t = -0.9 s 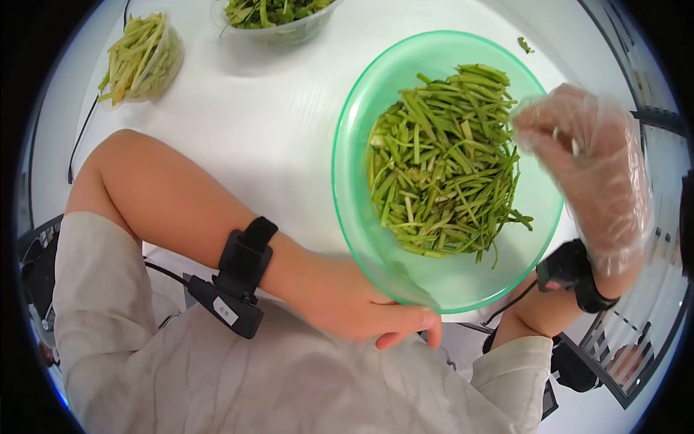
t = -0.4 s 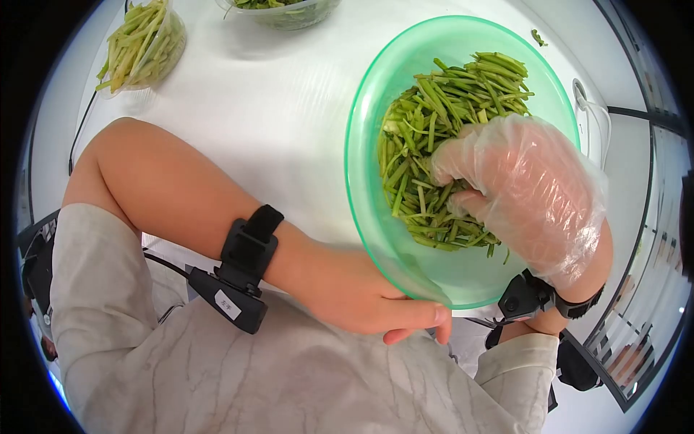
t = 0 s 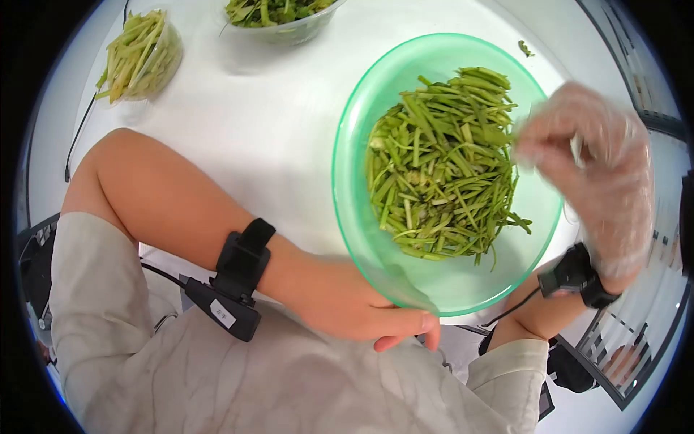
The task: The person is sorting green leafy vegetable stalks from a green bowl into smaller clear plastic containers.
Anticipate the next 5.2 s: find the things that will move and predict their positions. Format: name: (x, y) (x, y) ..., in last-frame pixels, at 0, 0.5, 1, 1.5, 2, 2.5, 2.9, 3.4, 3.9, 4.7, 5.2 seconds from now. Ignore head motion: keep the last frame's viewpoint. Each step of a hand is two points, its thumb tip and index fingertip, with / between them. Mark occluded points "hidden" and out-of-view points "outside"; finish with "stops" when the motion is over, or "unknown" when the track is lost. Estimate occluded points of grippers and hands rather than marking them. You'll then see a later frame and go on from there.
green stalk piece: (499, 137) (500, 78) (482, 75) (499, 79) (499, 79) (499, 79) hidden hidden hidden hidden hidden
green stalk piece: hidden hidden hidden hidden hidden (526, 160) (512, 123) (492, 134) (487, 141) (478, 159) (503, 110)
left hand: (425, 328)/(430, 346) (423, 324)/(428, 346) (427, 322)/(421, 348) (425, 324)/(432, 344) (431, 325)/(435, 343) (425, 324)/(429, 345) (425, 327)/(431, 347) (427, 325)/(430, 347) (425, 326)/(430, 346) (428, 323)/(456, 331) (426, 326)/(447, 340)
right hand: (528, 149)/(535, 142) (523, 92)/(531, 85) (504, 91)/(506, 85) (516, 222)/(520, 210) (476, 247)/(472, 231) (526, 171)/(528, 153) (520, 136)/(527, 120) (508, 143)/(516, 128) (501, 155)/(507, 138) (492, 168)/(491, 149) (517, 124)/(523, 104)

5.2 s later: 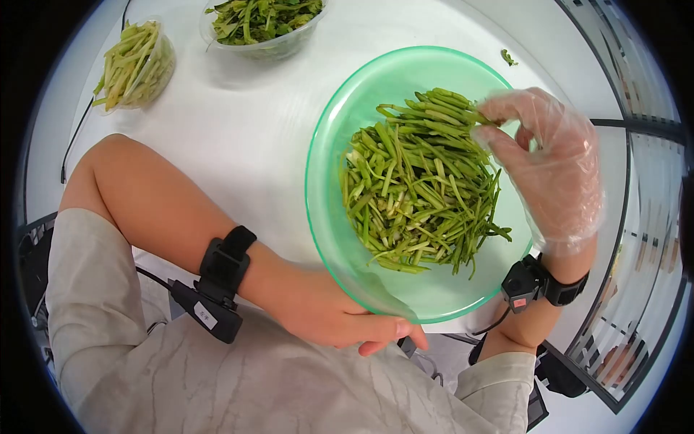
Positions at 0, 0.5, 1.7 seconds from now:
green stalk piece: hidden (445, 226) (486, 107)
right hand: (492, 132)/(496, 112) (462, 223)/(465, 209) (492, 126)/(495, 115)

